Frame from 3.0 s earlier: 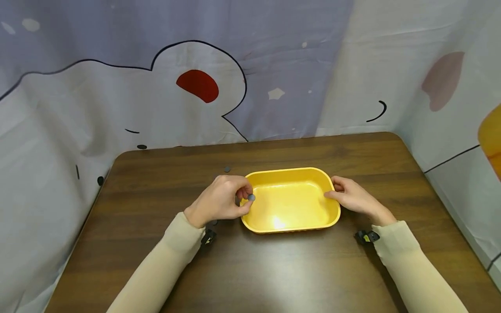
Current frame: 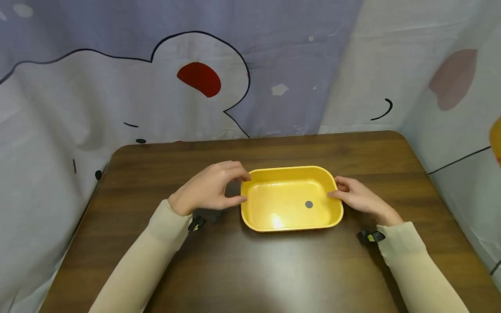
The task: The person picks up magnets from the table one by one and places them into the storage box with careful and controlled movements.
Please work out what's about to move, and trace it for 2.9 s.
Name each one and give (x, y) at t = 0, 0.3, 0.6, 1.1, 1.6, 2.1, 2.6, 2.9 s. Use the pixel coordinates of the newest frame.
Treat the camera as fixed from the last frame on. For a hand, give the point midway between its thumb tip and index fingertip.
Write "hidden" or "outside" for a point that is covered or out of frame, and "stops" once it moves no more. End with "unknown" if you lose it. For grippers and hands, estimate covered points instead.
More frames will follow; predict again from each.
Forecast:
small gray disc magnet: hidden hidden hidden (227, 206) (226, 206) (224, 209) (227, 201) (238, 193)

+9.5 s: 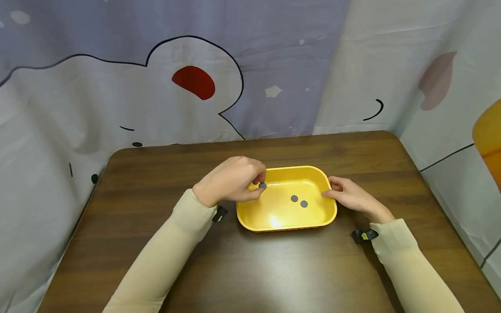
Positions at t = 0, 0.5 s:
small gray disc magnet: (262, 186) (285, 189)
left hand: (257, 185) (280, 186)

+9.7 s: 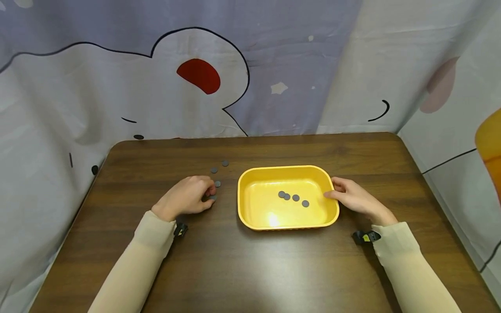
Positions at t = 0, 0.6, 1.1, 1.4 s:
small gray disc magnet: (213, 197) (229, 182) (258, 177) (280, 179)
left hand: (210, 197) (225, 185) (252, 177) (272, 177)

